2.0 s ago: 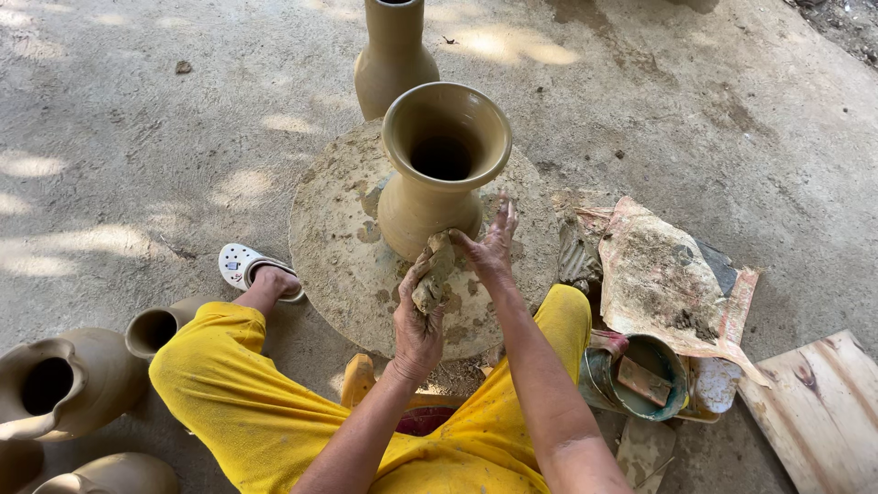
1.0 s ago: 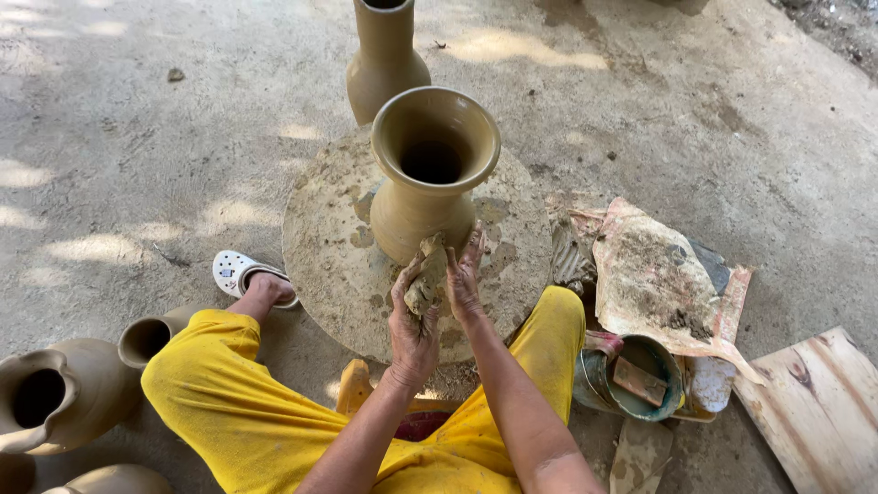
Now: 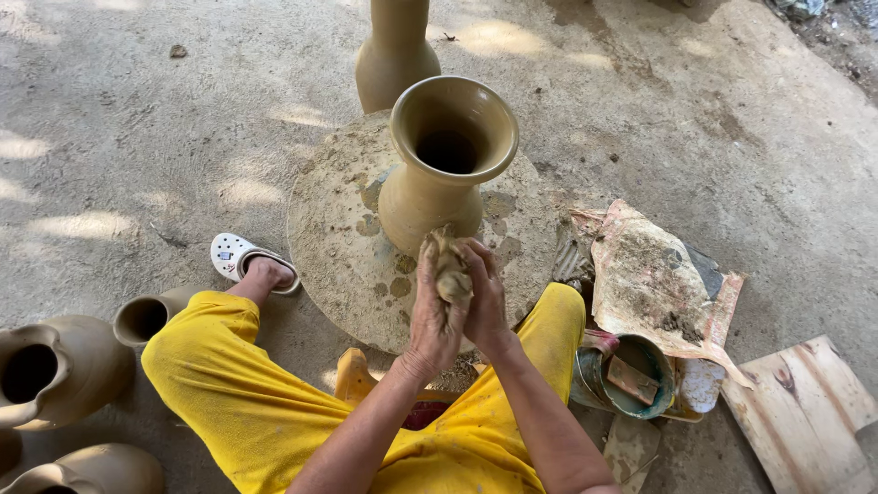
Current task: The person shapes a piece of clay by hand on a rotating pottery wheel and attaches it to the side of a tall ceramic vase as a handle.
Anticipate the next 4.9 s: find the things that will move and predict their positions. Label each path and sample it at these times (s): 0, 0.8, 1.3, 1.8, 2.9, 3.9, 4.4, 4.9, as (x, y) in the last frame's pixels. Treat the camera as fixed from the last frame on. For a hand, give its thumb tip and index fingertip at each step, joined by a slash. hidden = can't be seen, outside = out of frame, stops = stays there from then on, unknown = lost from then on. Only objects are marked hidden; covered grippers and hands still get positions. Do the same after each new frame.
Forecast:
clay handle piece: (449, 270) (471, 268) (471, 273) (472, 273) (473, 250) (470, 230) (466, 234) (462, 234)
left hand: (464, 291)/(426, 244) (444, 238)/(379, 206) (450, 239)/(379, 183) (460, 232)/(380, 161) (452, 268)/(442, 236) (443, 247)/(476, 198) (462, 244)/(470, 194) (461, 239)/(471, 193)
right hand: (436, 282)/(455, 246) (453, 273)/(471, 249) (451, 283)/(473, 258) (451, 286)/(470, 257) (457, 259)/(483, 236) (437, 246)/(497, 204) (440, 254)/(501, 219) (438, 243)/(491, 221)

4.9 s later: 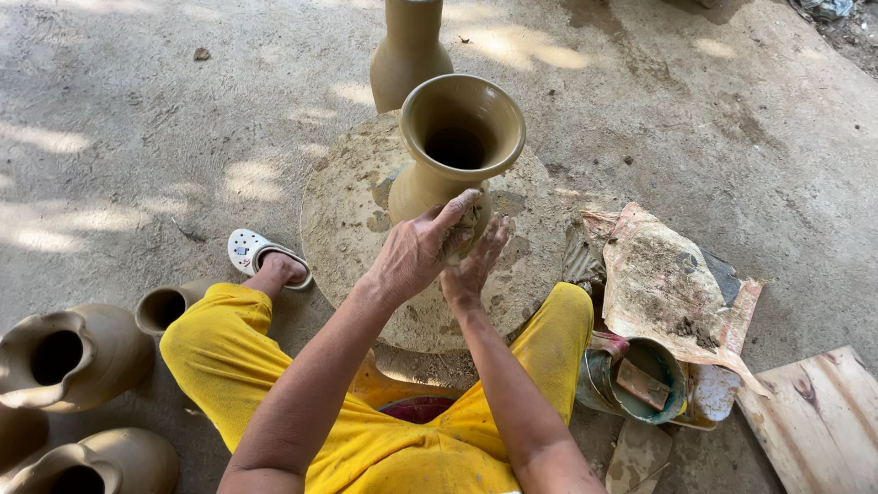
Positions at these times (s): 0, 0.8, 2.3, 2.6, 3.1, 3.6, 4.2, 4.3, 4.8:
clay vase with flared rim: (451, 163) (451, 163) (451, 163) (451, 163) (451, 163) (468, 163) stops
left hand: (462, 235)/(471, 189) (463, 239)/(468, 190) (446, 241)/(452, 196) (450, 237)/(456, 192) (473, 242)/(480, 203) (515, 216)/(546, 207) (530, 210)/(533, 200) stops
right hand: (443, 241)/(495, 220) (448, 252)/(510, 179) (434, 275)/(465, 228) (442, 269)/(490, 227) (454, 275)/(496, 242) (475, 257)/(493, 231) (463, 266)/(476, 242) (461, 251)/(490, 229) (464, 240)/(469, 240)

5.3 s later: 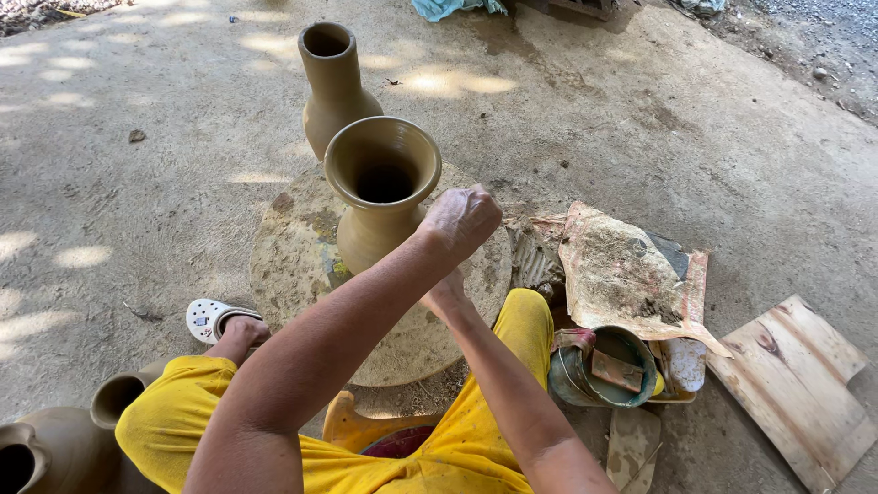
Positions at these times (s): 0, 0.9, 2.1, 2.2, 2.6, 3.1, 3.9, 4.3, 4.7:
right hand: (411, 270)/(416, 264) (419, 277)/(423, 284) (400, 300)/(414, 303) (423, 289)/(428, 296) (418, 286)/(452, 250) (390, 277)/(392, 265) (409, 302)/(420, 262) (396, 303)/(403, 276) (400, 295)/(408, 271)

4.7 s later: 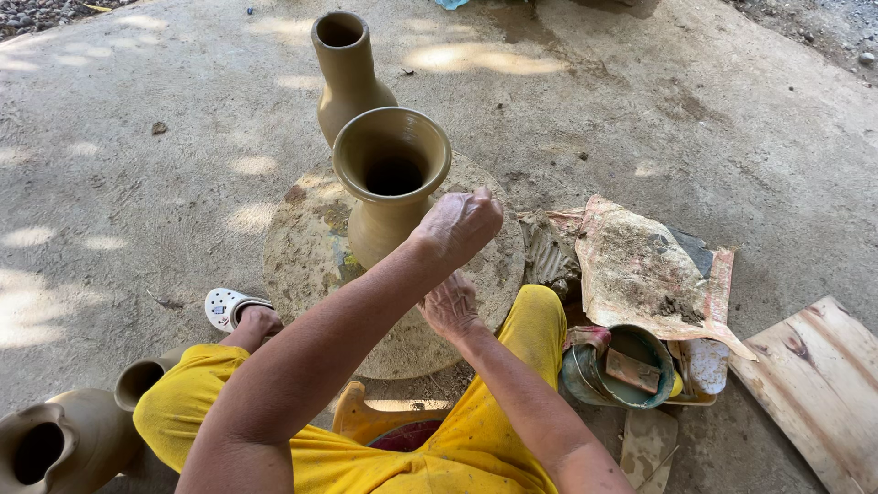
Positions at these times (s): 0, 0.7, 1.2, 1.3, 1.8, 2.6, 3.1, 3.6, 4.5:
clay handle piece: hidden hidden hidden hidden hidden (464, 209) (452, 217) (434, 224) (398, 234)
left hand: (470, 223)/(478, 209) (470, 224)/(475, 211) (474, 212)/(502, 196) (472, 221)/(475, 208) (490, 209)/(523, 192) (428, 334)/(416, 309) (394, 333)/(383, 309) (422, 275)/(339, 243) (405, 268)/(355, 241)
right hand: (409, 290)/(418, 266) (413, 287)/(414, 275) (459, 237)/(458, 253) (451, 232)/(457, 251) (465, 219)/(463, 217) (472, 206)/(471, 190) (458, 221)/(457, 208) (430, 234)/(434, 209) (390, 247)/(403, 207)

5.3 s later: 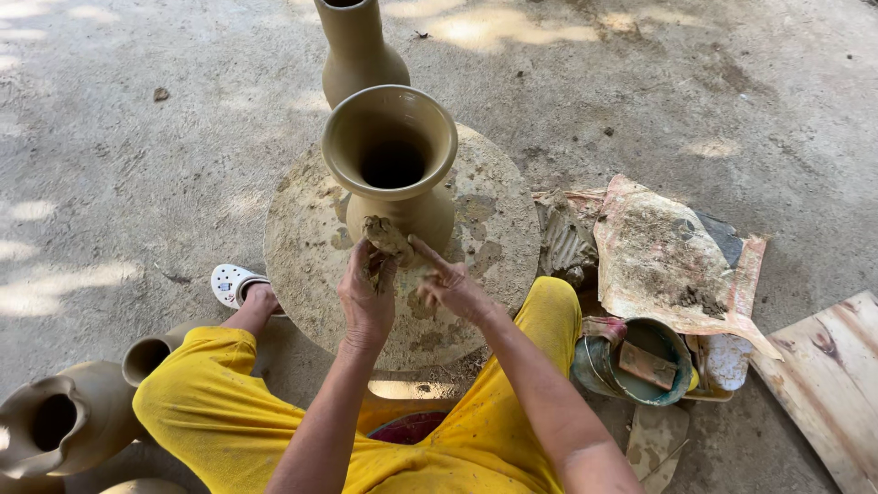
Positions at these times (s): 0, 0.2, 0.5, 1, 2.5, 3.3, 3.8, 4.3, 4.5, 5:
clay handle piece: (387, 240) (388, 237) (409, 243) (430, 244) (419, 230) (421, 231) (420, 233) (423, 228) (417, 227) (415, 228)
left hand: (392, 256)/(371, 232) (390, 257)/(374, 235) (408, 261)/(388, 235) (411, 287)/(379, 229) (420, 261)/(408, 230) (428, 264)/(392, 256) (419, 257)/(389, 251) (423, 259)/(392, 246) (431, 264)/(390, 245) (426, 266)/(381, 234)
right hand: (422, 280)/(416, 238) (453, 255)/(436, 227) (399, 265)/(416, 224) (425, 251)/(434, 226) (410, 248)/(412, 215) (409, 245)/(413, 213) (410, 244)/(415, 219) (408, 241)/(416, 215) stops

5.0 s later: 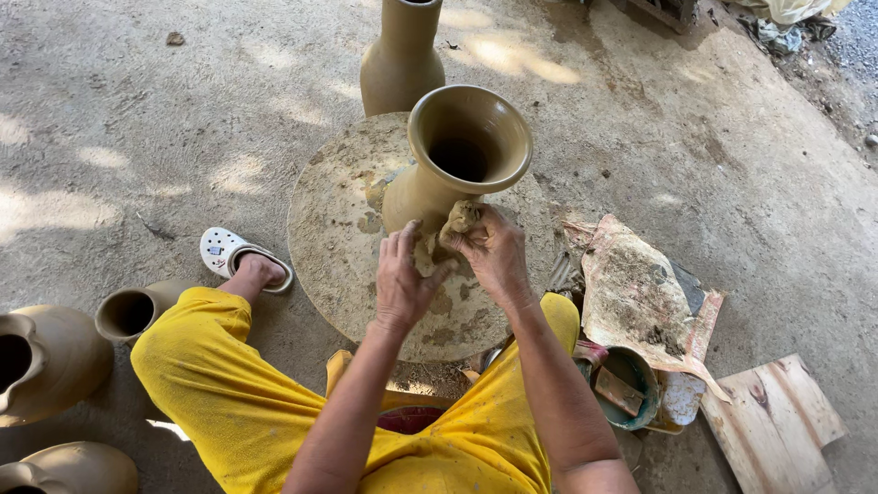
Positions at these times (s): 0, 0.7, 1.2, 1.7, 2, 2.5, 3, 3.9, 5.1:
clay handle piece: (457, 228) (474, 228) (503, 223) (513, 220) (512, 222) (520, 224) (502, 225) (500, 229) (493, 228)
left hand: (453, 267)/(415, 227) (413, 283)/(402, 265) (507, 235)/(503, 194) (504, 224)/(521, 189) (496, 228)/(516, 189) (514, 240)/(504, 206) (509, 233)/(504, 212) (506, 234)/(500, 207) (503, 228)/(494, 199)
right hand: (444, 235)/(459, 214) (472, 229)/(488, 219) (503, 248)/(541, 211) (466, 249)/(485, 236) (473, 245)/(485, 247) (511, 236)/(533, 203) (506, 225)/(514, 211) (490, 261)/(493, 252) (484, 253)/(501, 225)

